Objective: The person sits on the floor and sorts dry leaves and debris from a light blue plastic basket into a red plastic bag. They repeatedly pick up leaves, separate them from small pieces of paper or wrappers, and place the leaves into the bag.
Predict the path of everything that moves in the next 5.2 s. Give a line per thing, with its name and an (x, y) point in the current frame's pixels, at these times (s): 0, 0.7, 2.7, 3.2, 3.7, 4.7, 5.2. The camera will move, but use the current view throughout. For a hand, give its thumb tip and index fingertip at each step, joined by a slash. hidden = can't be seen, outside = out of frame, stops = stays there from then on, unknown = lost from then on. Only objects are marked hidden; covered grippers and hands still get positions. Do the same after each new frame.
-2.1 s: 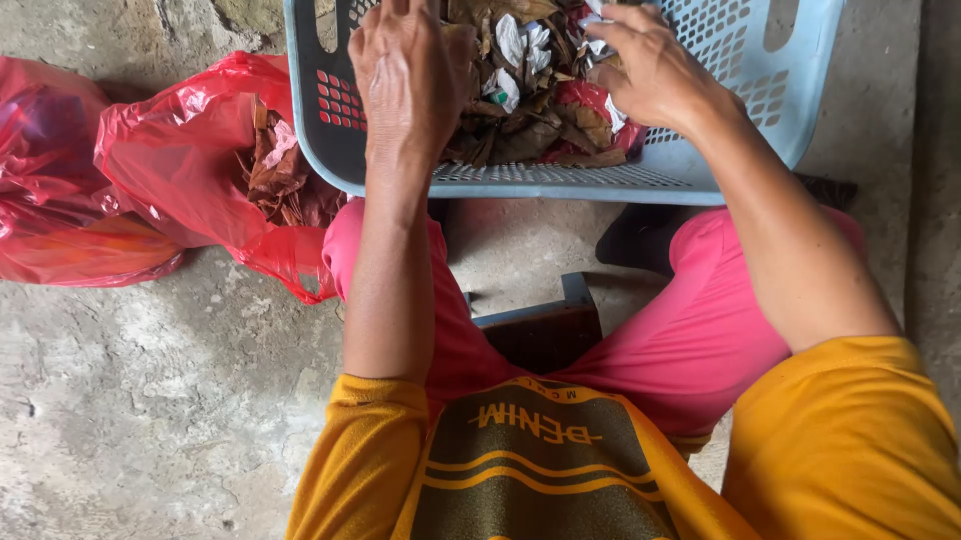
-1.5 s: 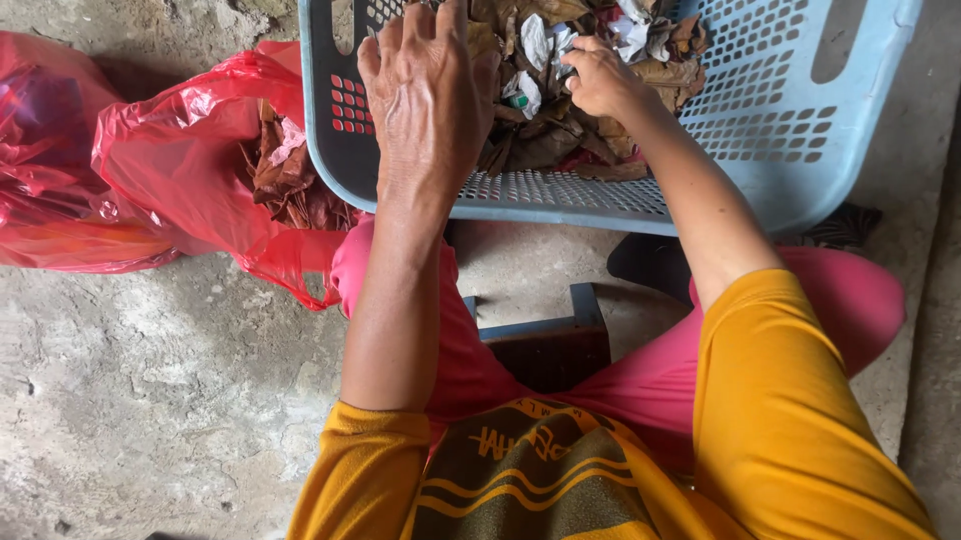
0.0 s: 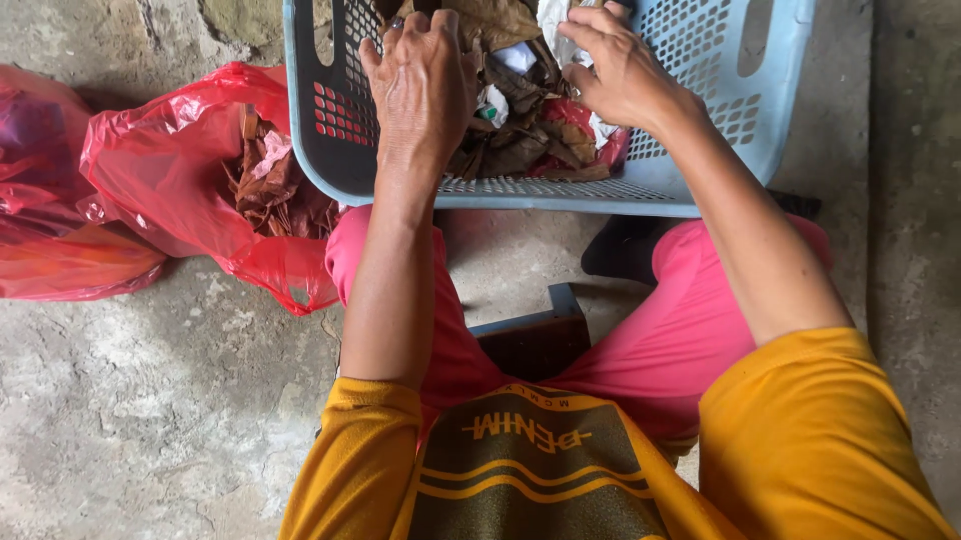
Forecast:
crumpled white paper scrap: (556, 25) (535, 44) (202, 171) (215, 168) (228, 164) stops
left hand: (465, 58)/(451, 39) (528, 62)/(529, 12) (159, 194)/(162, 173) (267, 1)/outside (445, 39)/(451, 26) (457, 45)/(450, 32) (470, 64)/(472, 40)
right hand: (565, 69)/(564, 22) (558, 109)/(546, 53) unknown

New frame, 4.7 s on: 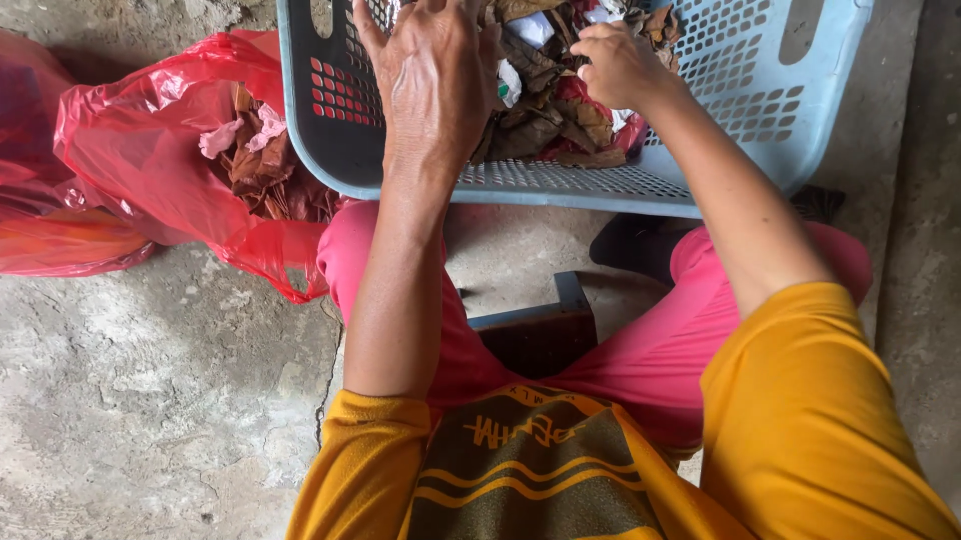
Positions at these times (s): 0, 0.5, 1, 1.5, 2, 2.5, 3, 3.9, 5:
small dark dry leaf: hidden hidden hidden hidden (617, 80) (558, 76) (552, 81) (249, 115) hidden
left hand: (480, 25)/(473, 10) (494, 48)/(498, 21) (505, 48)/(499, 6) (491, 42)/(495, 5) (485, 47)/(483, 34) (527, 75)/(526, 44) (534, 92)/(534, 86) (233, 142)/(235, 129) unknown
right hand: (587, 68)/(573, 48) (570, 90)/(559, 75) (559, 97)/(558, 84) (579, 86)/(578, 68) (619, 102)/(616, 69) (584, 135)/(586, 97) (578, 132)/(571, 89) (624, 87)/(647, 52) unknown

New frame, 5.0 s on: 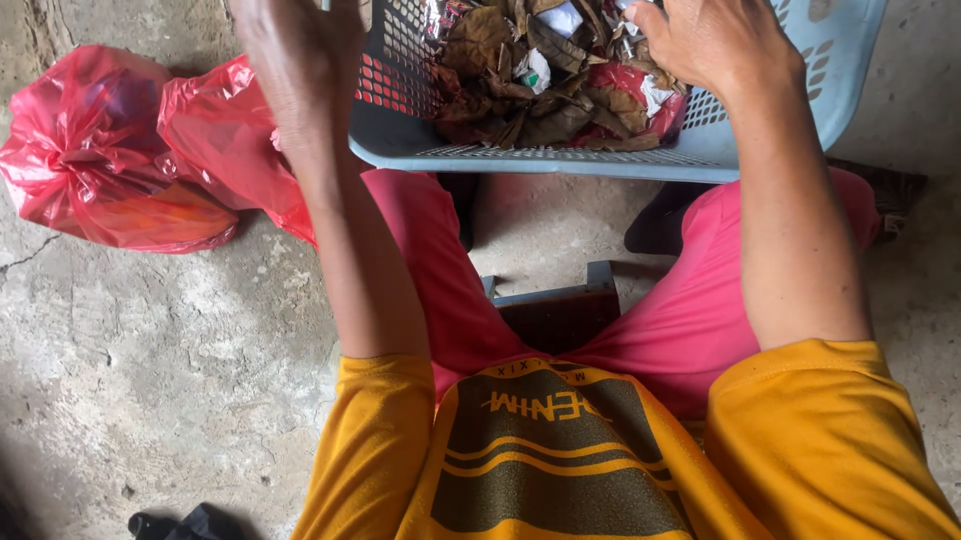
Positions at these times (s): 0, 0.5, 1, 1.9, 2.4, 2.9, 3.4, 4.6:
narrow curled dry leaf: hidden hidden hidden hidden (552, 27) outside (504, 4) (463, 22)

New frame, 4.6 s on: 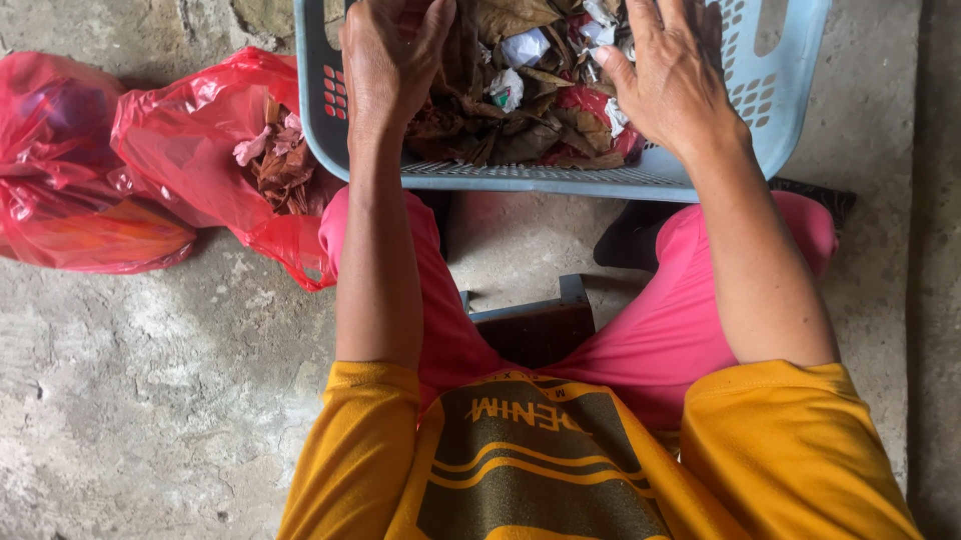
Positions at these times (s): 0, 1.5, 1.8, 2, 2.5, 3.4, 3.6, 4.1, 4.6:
large tan dry leaf: (510, 15) (510, 15) (510, 15) (510, 15) (510, 15) (510, 15) (510, 15) (492, 15) outside
left hand: outside/(439, 11) (264, 10)/(256, 35) unknown
right hand: (599, 53)/outside (607, 44)/outside (612, 40)/outside (603, 48)/outside (591, 68)/(607, 5) (556, 31)/(564, 3) (556, 33)/(564, 5) (548, 41)/(551, 21) (588, 18)/outside

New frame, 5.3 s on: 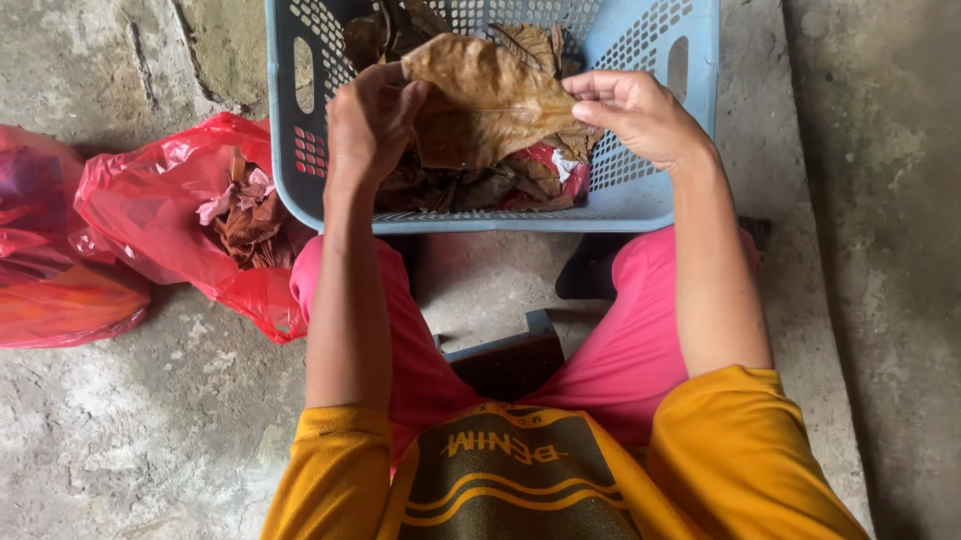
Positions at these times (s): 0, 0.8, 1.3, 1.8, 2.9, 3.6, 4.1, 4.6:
large tan dry leaf: (480, 102) (471, 95) (466, 92) (454, 86) (209, 252) (251, 209) stops
left hand: (422, 87)/(415, 72) (415, 85)/(413, 91) (409, 83)/(407, 88) (397, 80)/(398, 80) (175, 273)/(164, 277) (224, 206)/(181, 209) (291, 59)/(264, 46) (411, 63)/(392, 54)
right hand: (575, 114)/(564, 86) (582, 78)/(578, 41) (578, 70)/(607, 5) (581, 73)/(604, 13) (571, 90)/(578, 22) (574, 90)/(590, 27) (581, 84)/(595, 36) (575, 91)/(589, 58)

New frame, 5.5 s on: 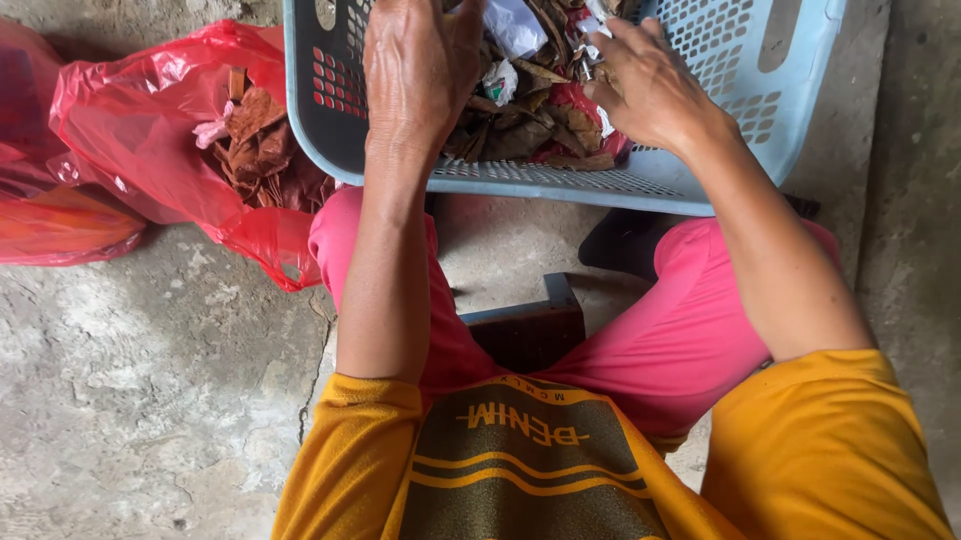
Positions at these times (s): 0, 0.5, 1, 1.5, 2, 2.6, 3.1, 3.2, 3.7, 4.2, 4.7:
small white paper scrap: (505, 79) (505, 79) (512, 86) (519, 93) (579, 26) (574, 31) (559, 60) (558, 61) (425, 85) (274, 114) (290, 157)
left hand: (465, 7)/outside (468, 1)/(438, 4) (479, 20)/outside (479, 28)/outside (485, 23)/outside (568, 60)/(583, 36) (567, 66)/(573, 47) (563, 65)/(567, 47) unknown
right hand: (587, 90)/(595, 31) (520, 108)/(511, 85) (517, 107)/(516, 108) (516, 101)/(515, 86) (595, 73)/(591, 45) (585, 105)/(578, 56) (578, 121)/(566, 75) (578, 124)/(569, 77) (624, 44)/(654, 21) (627, 50)/(648, 10) (623, 55)/outside

